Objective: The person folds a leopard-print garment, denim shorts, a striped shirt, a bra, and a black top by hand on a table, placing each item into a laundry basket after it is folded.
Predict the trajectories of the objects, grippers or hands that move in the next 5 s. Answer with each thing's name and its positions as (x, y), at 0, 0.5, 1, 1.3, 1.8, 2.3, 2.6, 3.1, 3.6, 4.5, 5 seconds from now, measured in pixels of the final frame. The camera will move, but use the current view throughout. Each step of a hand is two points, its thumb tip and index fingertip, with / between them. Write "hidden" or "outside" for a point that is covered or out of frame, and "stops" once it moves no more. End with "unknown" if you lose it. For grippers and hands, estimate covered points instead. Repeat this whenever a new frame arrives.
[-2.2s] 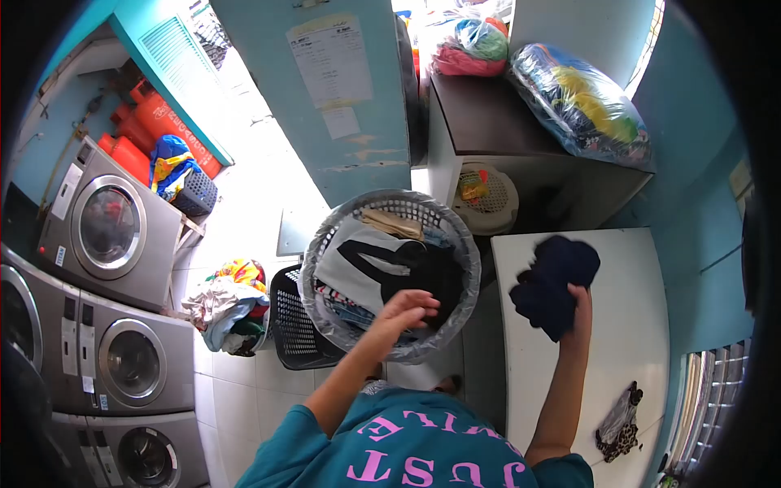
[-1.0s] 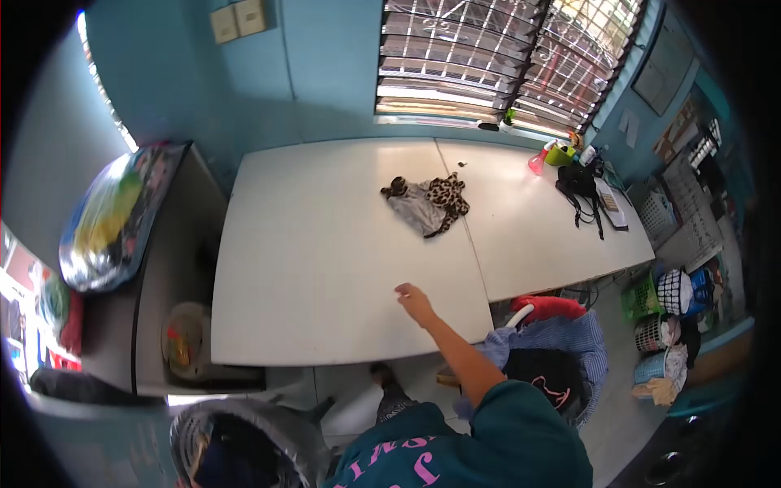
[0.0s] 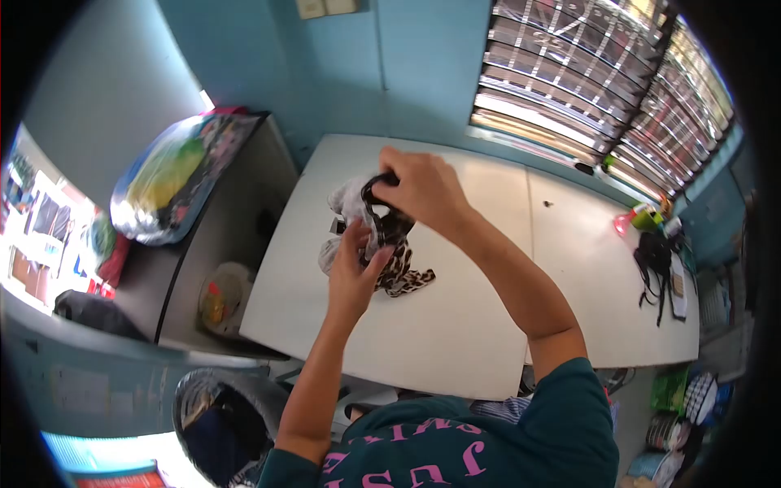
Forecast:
leopard-print garment: (376, 238) (327, 229) (338, 273) (333, 278) (344, 262) (331, 250) (371, 275) (387, 293) (397, 322) outside outside
left hand: (383, 250)/(360, 222) (238, 236)/(238, 229) (313, 271)/(289, 242) (303, 267)/(310, 260) (309, 293)/(330, 274) (242, 267)/(253, 256) (278, 256)/(285, 243) (344, 329)/(342, 324) (348, 342)/(346, 337) outside outside
right hand: (379, 185)/(394, 171) (406, 158)/(395, 153) (337, 226)/(333, 221) (310, 233)/(305, 224) (352, 240)/(338, 230) (421, 186)/(408, 175) (426, 192)/(416, 186) (422, 307)/(421, 293) (423, 352)/(418, 340) outside unknown

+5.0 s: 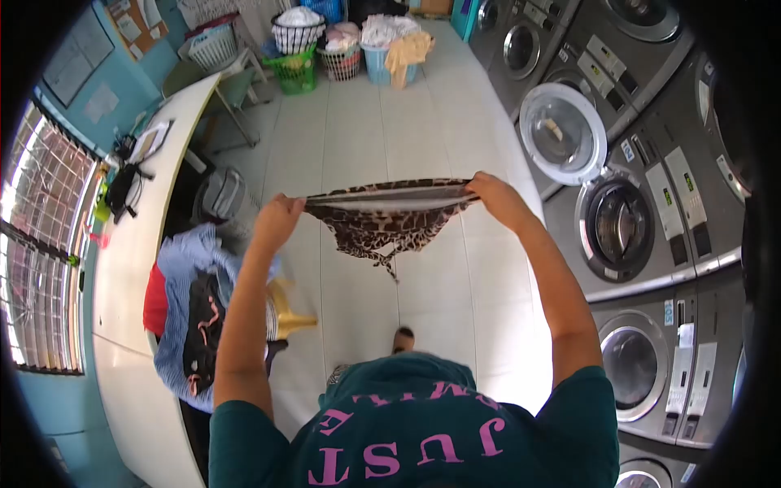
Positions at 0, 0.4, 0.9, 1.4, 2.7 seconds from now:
leopard-print garment: (388, 220) (405, 95) (416, 17) (412, 57) outside
left hand: (301, 206)/(298, 202) (318, 84)/(312, 82) outside/(368, 2) (377, 47)/(381, 54) outside
right hand: (482, 193)/(471, 190) (490, 89)/(495, 90) (493, 11)/(477, 11) (450, 52)/(443, 56) outside

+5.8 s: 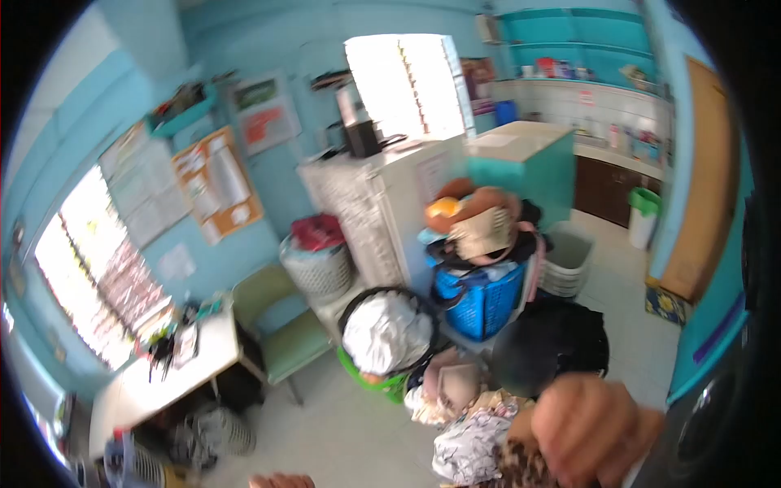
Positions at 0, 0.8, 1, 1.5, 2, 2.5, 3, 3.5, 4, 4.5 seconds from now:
leopard-print garment: (525, 465) outside hidden outside hidden hidden hidden hidden hidden hidden
right hand: (607, 483)/(604, 480) (99, 452)/(102, 452) (94, 462)/(95, 461) unknown

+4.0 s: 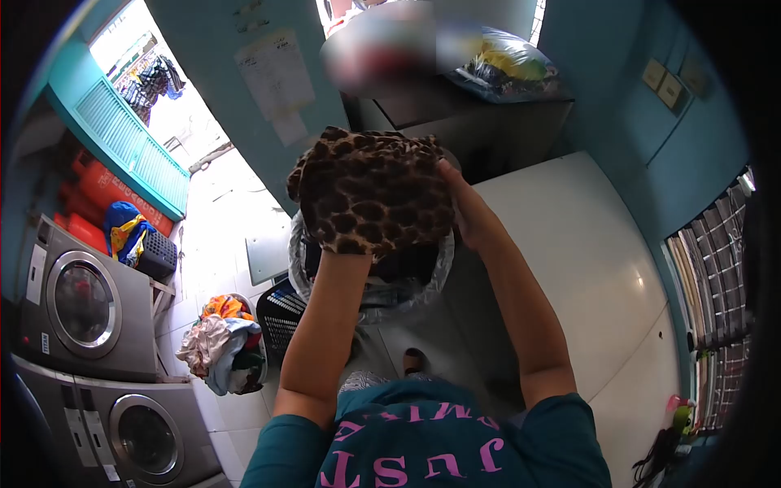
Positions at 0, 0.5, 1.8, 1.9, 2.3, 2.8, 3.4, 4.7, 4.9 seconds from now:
leopard-print garment: (373, 193) (361, 146) (359, 271) (356, 268) (366, 268) stops
black garment with pink trim: outside outside outside outside outside outside outside outside (548, 485)
left hand: (328, 172)/(349, 145) (317, 142)/(329, 125) (315, 274)/(301, 241) (315, 277)/(307, 243) (338, 280)/(368, 264) (349, 253)/(352, 221) (372, 253)/(374, 233) (587, 422)/(598, 405) (556, 457)/(559, 457)
right hand: (441, 158)/(424, 168) (409, 105)/(395, 106) (399, 286)/(411, 247) (400, 282)/(388, 247) (400, 283)/(383, 281) (370, 270)/(370, 239) (418, 343)/(428, 331) outside outside

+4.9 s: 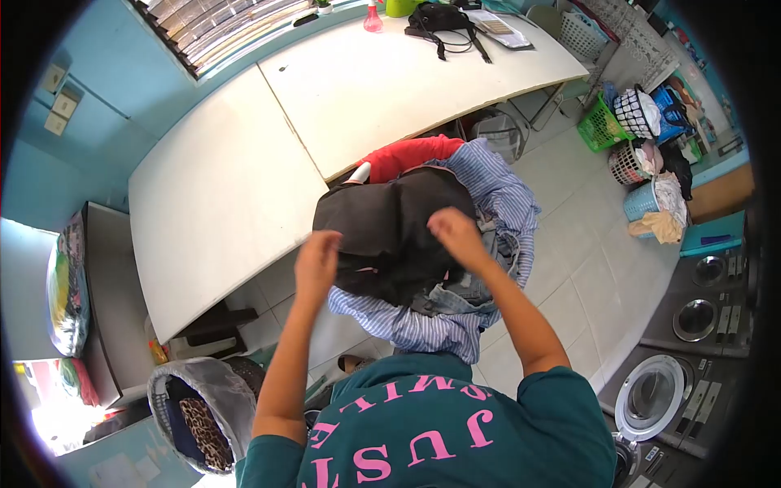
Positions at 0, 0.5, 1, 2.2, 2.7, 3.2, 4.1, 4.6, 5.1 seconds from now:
black garment with pink trim: (390, 234) (382, 234) (269, 452) outside outside outside outside outside outside
left hand: (336, 245)/(337, 239) (396, 302)/(397, 285) (300, 417)/(291, 396) outside outside outside outside outside outside
right hand: (436, 229)/(436, 225) (440, 248)/(439, 239) outside outside (314, 467)/(317, 465) outside outside (308, 471)/(291, 472) outside

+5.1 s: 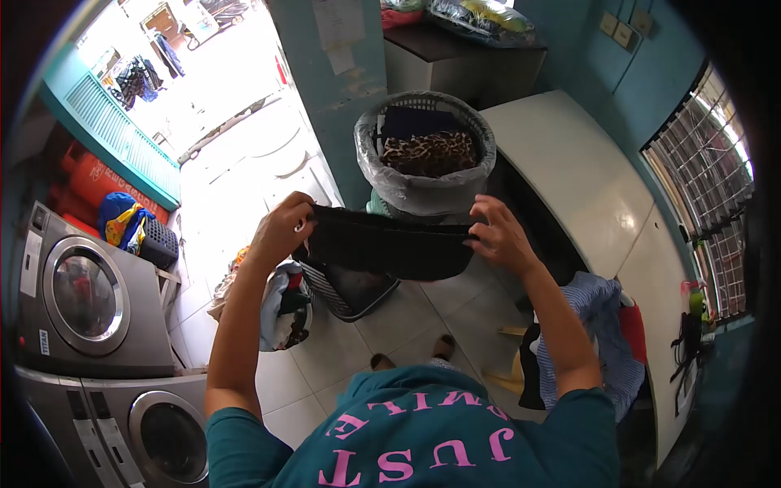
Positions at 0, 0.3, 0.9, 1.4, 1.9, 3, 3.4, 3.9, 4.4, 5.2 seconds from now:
black garment with pink trim: (388, 244) (381, 275) (387, 299) (419, 237) (438, 28) (423, 111) (429, 106) (460, 124) stops
light blue denim shorts: (595, 372) (595, 372) (595, 372) (595, 372) (595, 372) (595, 372) (595, 372) (595, 372) (595, 372) (648, 292)
left hand: (312, 224)/(310, 216) (300, 263)/(304, 255) (387, 302)/(386, 286) (380, 199)/(387, 177) (392, 41)/(397, 24) (397, 134)/(403, 117) (397, 128)/(401, 115) (401, 127)/(396, 115) (489, 157)/(490, 136) (659, 279)/(663, 267)
right hand: (476, 236)/(479, 230) (466, 279)/(473, 268) (391, 306)/(395, 277) (452, 219)/(443, 191) (471, 47)/(468, 30) (448, 137)/(439, 120) (459, 115)/(457, 113) (459, 148)/(463, 141) (581, 357)/(589, 362) (670, 307)/(675, 292)

